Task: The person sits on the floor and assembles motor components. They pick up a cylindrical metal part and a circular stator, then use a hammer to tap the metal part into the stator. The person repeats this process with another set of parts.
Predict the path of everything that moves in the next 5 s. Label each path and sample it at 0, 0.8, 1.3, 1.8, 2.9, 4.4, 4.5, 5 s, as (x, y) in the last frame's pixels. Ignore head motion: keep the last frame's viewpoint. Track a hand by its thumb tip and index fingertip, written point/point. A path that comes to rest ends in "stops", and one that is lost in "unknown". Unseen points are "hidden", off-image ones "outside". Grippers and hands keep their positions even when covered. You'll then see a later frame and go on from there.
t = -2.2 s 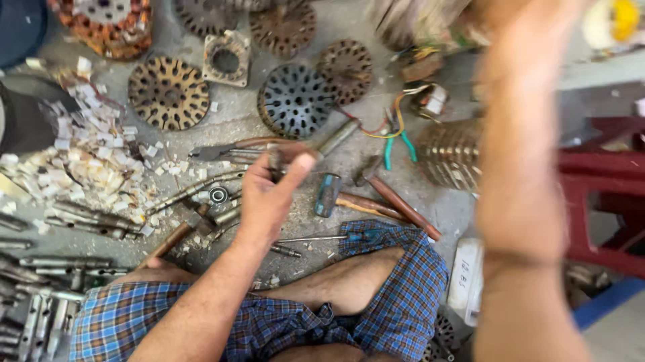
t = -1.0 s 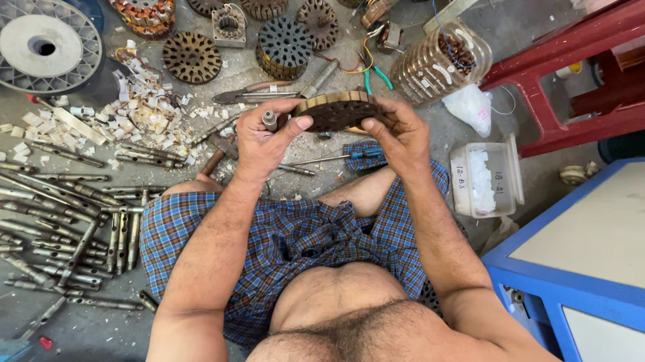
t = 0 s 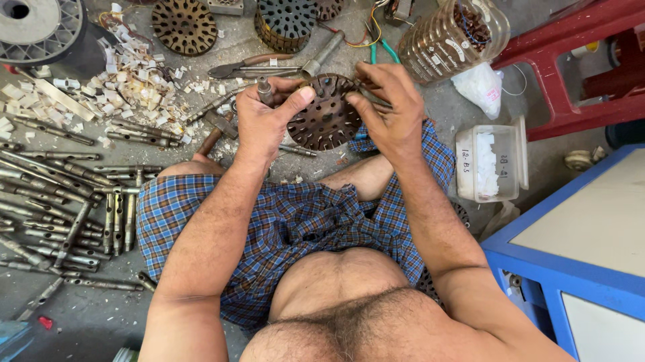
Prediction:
brown slotted stator disc: (326, 112) (323, 114) (321, 115) (320, 108) (326, 114) (325, 110) (324, 104) (313, 82)
steel motor shaft: (265, 90) (269, 91) (277, 93) (268, 86) (273, 91) (267, 87) (261, 86) (240, 79)
left hand: (307, 94)/(303, 84) (313, 94)/(306, 86) (318, 96)/(311, 89) (311, 89)/(304, 83) (317, 95)/(312, 87) (310, 89)/(306, 85) (304, 83)/(300, 81) (280, 67)/(276, 68)
right hand: (352, 95)/(362, 68) (352, 91)/(355, 80) (346, 94)/(354, 85) (424, 69)/(413, 73) (334, 103)/(343, 94) (374, 79)/(378, 59) (368, 93)/(371, 70) (312, 142)/(314, 127)

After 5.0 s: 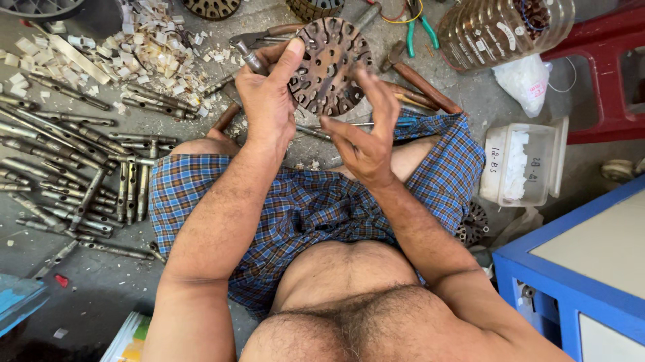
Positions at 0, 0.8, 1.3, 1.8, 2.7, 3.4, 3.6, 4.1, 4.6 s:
brown slotted stator disc: (329, 66) (318, 43) (331, 71) (321, 58) (389, 53) (408, 31) (406, 32) (404, 33) (406, 39)
steel motor shaft: (250, 58) (233, 53) (256, 54) (260, 46) (357, 29) (393, 31) (394, 30) hidden hidden
blue-headed hammer: (405, 96) (405, 96) (400, 84) (398, 80) (467, 71) outside outside outside (472, 5)
left hand: (294, 48)/(289, 48) (268, 32)/(267, 46) (303, 51)/(296, 45) (296, 37)/(288, 37) (377, 32)/(366, 35) (404, 66)/outside (402, 67)/(383, 0) (398, 65)/(380, 7) (399, 66)/(381, 12)
right hand: (323, 131)/(326, 115) (313, 130)/(318, 130) (359, 114)/(363, 91) (395, 109)/(392, 71) (439, 119)/(434, 92) (455, 50)/(468, 20) (448, 52)/(451, 26) (450, 46)/(462, 12) (439, 61)/(441, 32)

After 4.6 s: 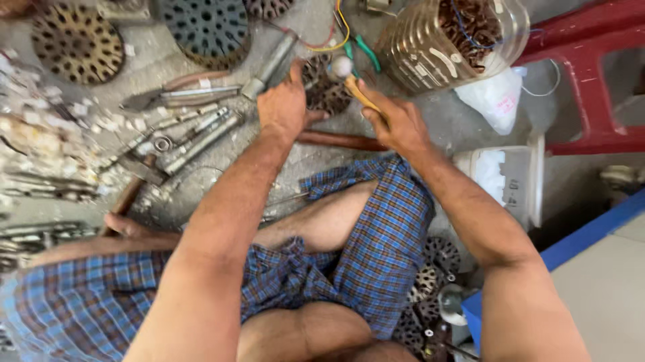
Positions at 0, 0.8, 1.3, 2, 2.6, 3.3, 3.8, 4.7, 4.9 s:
steel motor shaft: hidden (315, 77) hidden hidden hidden hidden hidden (309, 115) (308, 114)
blue-headed hammer: (353, 86) (381, 97) (375, 102) (373, 98) (375, 91) (384, 85) (377, 91) (370, 78) (362, 76)
left hand: (324, 116)/(293, 57) (320, 114)/(303, 47) (300, 108)/(314, 58) (299, 99)/(314, 88) (308, 104)/(317, 87) (302, 105)/(303, 104) (327, 109)/(333, 92) (293, 112)/(310, 104) (295, 113)/(311, 106)
right hand: (364, 112)/(361, 80) (384, 116)/(392, 85) (378, 125)/(381, 91) (376, 122)/(379, 88) (378, 112)/(386, 79) (385, 108)/(394, 75) (378, 109)/(385, 76) (372, 106)/(377, 73) (366, 104)/(370, 69)

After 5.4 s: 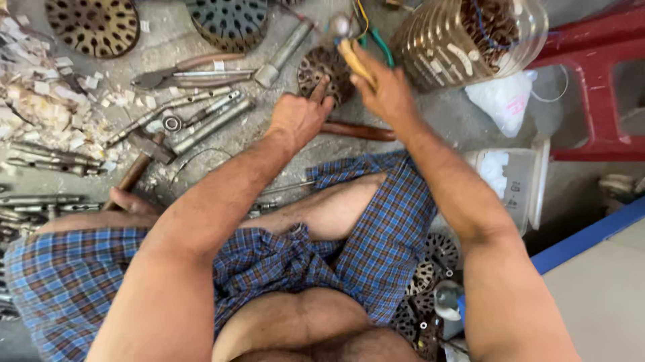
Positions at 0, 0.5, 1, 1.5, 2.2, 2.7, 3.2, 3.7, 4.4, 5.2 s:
brown slotted stator disc: (326, 75) (328, 73) (328, 85) (328, 85) (319, 94) (293, 111) (289, 100) (283, 99) (339, 61) (366, 80)
steel motor shaft: (320, 121) (322, 134) (324, 146) (246, 144) (243, 112) (247, 102) (240, 92) (245, 98) (205, 97) (225, 83)
blue-headed hammer: (350, 53) (322, 71) (383, 99) (405, 125) (416, 134) stops
left hand: (317, 118)/(322, 109) (327, 132)/(323, 118) (306, 149)/(309, 130) (264, 152)/(261, 143) (249, 123)/(248, 111) (268, 108)/(259, 103) (260, 99)/(255, 98) (267, 109)/(259, 91) (201, 77)/(209, 68) (233, 88)/(231, 79)
right hand: (352, 85)/(355, 51) (335, 102)/(331, 68) (385, 123)/(388, 92) (405, 143)/(410, 118) (312, 100)/(320, 67) (339, 95)/(292, 86) (319, 92)/(310, 79) (303, 111)/(305, 94) (352, 81)/(358, 66) (332, 97)/(343, 84)

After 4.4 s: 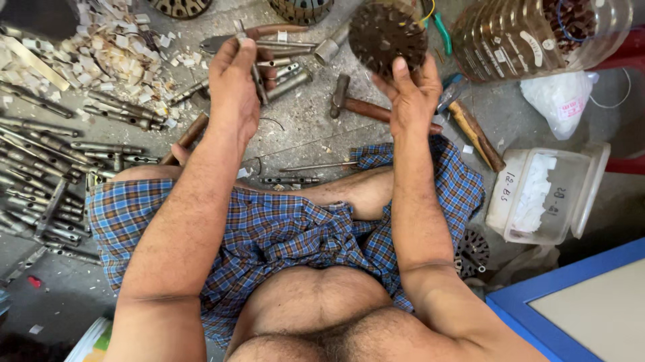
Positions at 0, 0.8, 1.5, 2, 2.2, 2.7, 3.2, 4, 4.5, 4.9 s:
brown slotted stator disc: (388, 40) (410, 64) (410, 64) (410, 64) (410, 64) (404, 61) (411, 50) (387, 59) (378, 64) (380, 61)
steel motor shaft: (252, 65) (271, 52) (271, 57) (275, 62) (277, 67) (279, 65) stops
hollow steel pipe: (333, 44) (333, 44) (338, 37) (368, 75) (365, 77) (365, 72) (365, 72) hidden hidden hidden
left hand: (251, 44)/(258, 36) (280, 59)/(277, 49) (270, 47)/(270, 38) (277, 48)/(274, 38) (280, 49)/(277, 39) (282, 53)/(279, 44) (284, 49)/(281, 38) stops
right hand: (399, 62)/(407, 47) (372, 79)/(384, 66) (329, 22)/(361, 10) (358, 79)/(372, 60) (357, 86)/(371, 68) (387, 92)/(422, 35) (386, 75)/(449, 19) (367, 108)/(447, 6) (363, 112)/(436, 6) (362, 117)/(427, 8)

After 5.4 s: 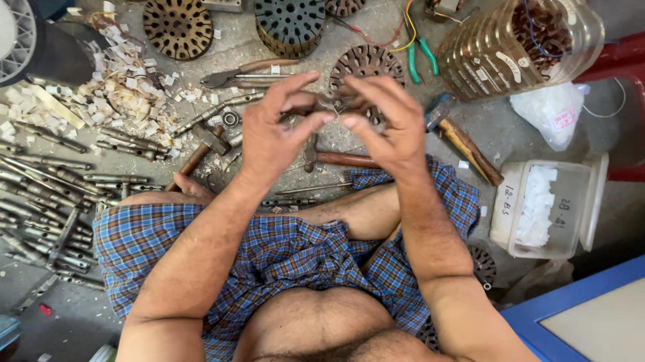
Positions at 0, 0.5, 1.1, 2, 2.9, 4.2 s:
steel motor shaft: (328, 105) (387, 77) (366, 84) (364, 88) (442, 83) (417, 78)
left hand: (330, 119)/(312, 77) (324, 119)/(319, 91) (328, 131)/(327, 99) (328, 132)/(326, 91) (259, 76)/(258, 66) (271, 74)/(269, 72)
right hand: (344, 119)/(351, 82) (395, 76)/(412, 49) (363, 90)/(362, 66) (357, 90)/(359, 69) (475, 54)/(467, 43) (424, 75)/(414, 73)

